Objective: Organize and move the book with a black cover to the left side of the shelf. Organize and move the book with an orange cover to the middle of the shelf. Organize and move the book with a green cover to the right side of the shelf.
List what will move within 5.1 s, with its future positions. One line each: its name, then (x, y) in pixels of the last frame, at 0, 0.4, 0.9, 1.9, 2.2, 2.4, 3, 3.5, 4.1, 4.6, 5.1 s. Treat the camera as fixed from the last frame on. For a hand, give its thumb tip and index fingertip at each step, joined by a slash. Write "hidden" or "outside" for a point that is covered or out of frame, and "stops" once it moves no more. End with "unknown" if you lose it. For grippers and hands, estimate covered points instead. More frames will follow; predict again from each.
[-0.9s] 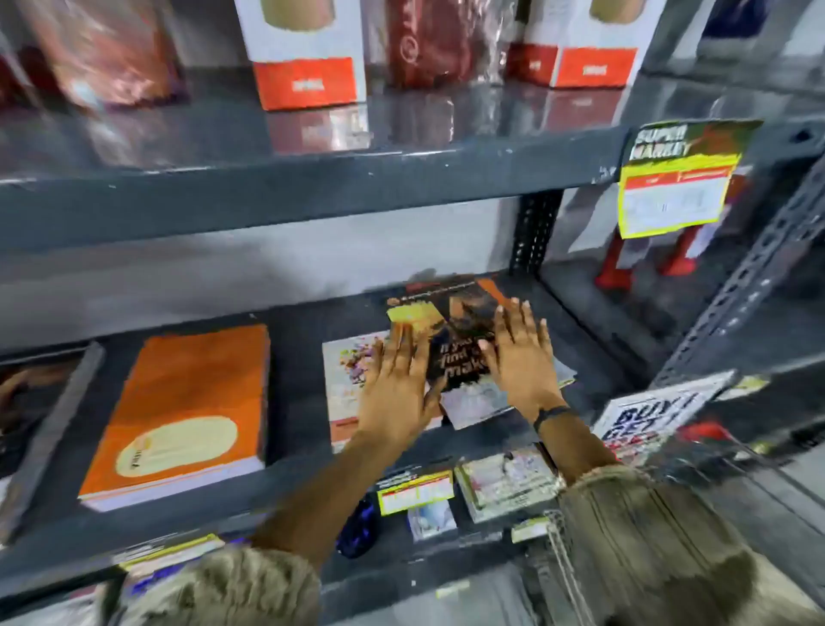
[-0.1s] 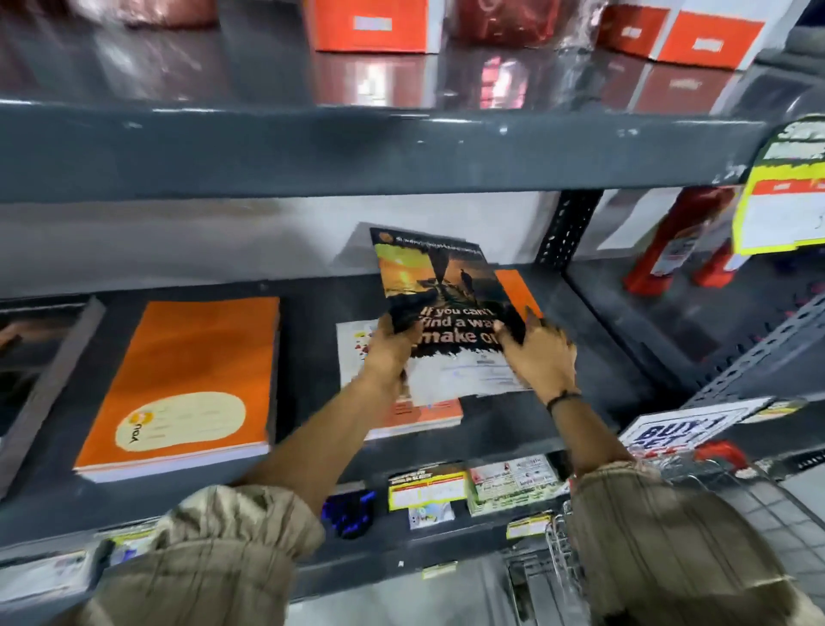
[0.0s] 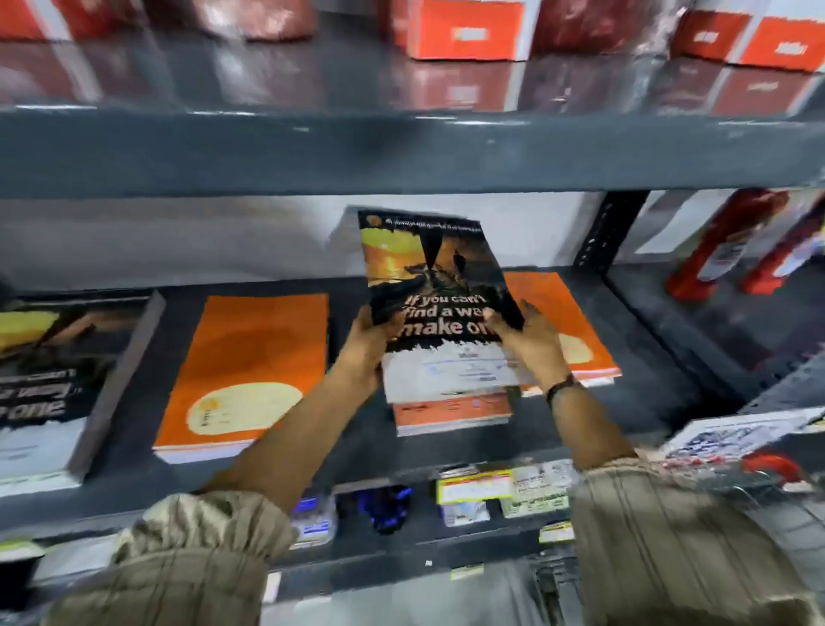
black notebook with quote cover: (438, 305) (120, 337) (71, 382) (62, 349) stops
orange notebook: (557, 316) (557, 316) (557, 316) (517, 321) (524, 307) (447, 292) (259, 354) (241, 357) stops
white notebook with flower bouquet cover: (596, 378) (596, 378) (596, 378) (596, 378) (596, 378) (596, 378) (596, 378) (596, 378) (532, 340) (438, 354) (442, 366)
green Coffee notebook: hidden hidden hidden hidden hidden hidden (492, 330) (492, 330) (492, 330) (492, 330) (532, 338)
left hand: (402, 323)/(399, 304) outside outside (520, 328)/(519, 332) (526, 320)/(522, 321) (409, 329)/(420, 319) (179, 392)/(168, 399) (406, 356)/(408, 346) (552, 337)/(532, 327) (422, 339)/(424, 333) (576, 339)/(556, 335)
right hand: (486, 314)/(499, 312) (134, 354)/(154, 345) (138, 334)/(155, 329) (581, 347)/(593, 355) (588, 345)/(604, 333) (494, 335)/(504, 323) (272, 390)/(301, 375) (498, 332)/(510, 322) (577, 347)/(576, 344) (484, 373)/(480, 353) (574, 350)/(580, 345)

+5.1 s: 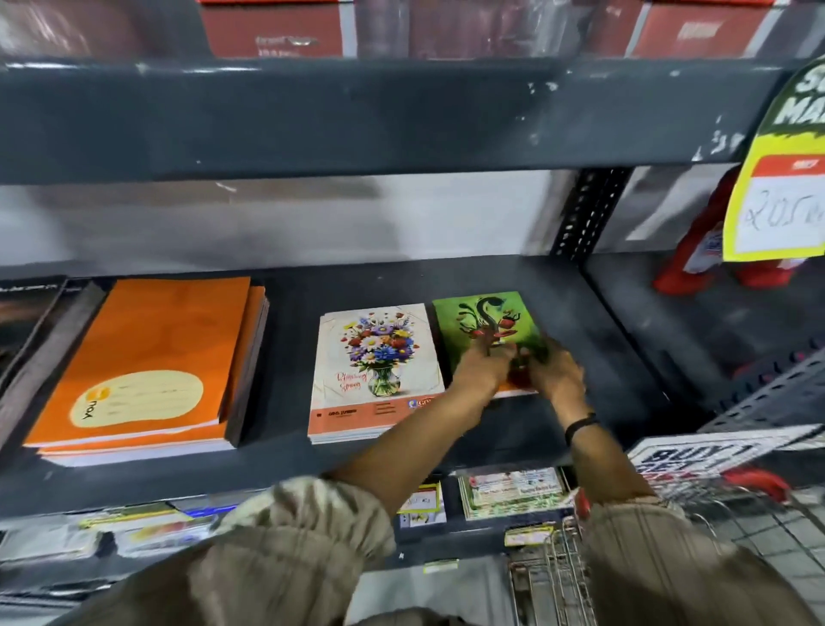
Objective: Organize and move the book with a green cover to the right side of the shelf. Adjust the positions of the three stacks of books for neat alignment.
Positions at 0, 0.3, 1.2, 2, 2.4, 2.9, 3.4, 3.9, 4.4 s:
green Coffee notebook: (490, 336) (478, 342) (491, 340) (393, 358) (380, 365) stops
left hand: (514, 342)/(501, 336) (554, 347)/(530, 342) (499, 330)/(468, 335) (354, 354)/(360, 354) (282, 331)/(325, 339) (338, 442)/(310, 376) (335, 435)/(316, 384) (319, 433)/(297, 382) (92, 442)/(69, 383)
right hand: (527, 351)/(538, 345) (536, 345)/(517, 345) (519, 362)/(526, 351) (429, 369)/(430, 366) (432, 300)/(411, 314) (404, 436)/(424, 370) (407, 432)/(419, 381) (397, 423)/(426, 362) (176, 447)/(210, 387)

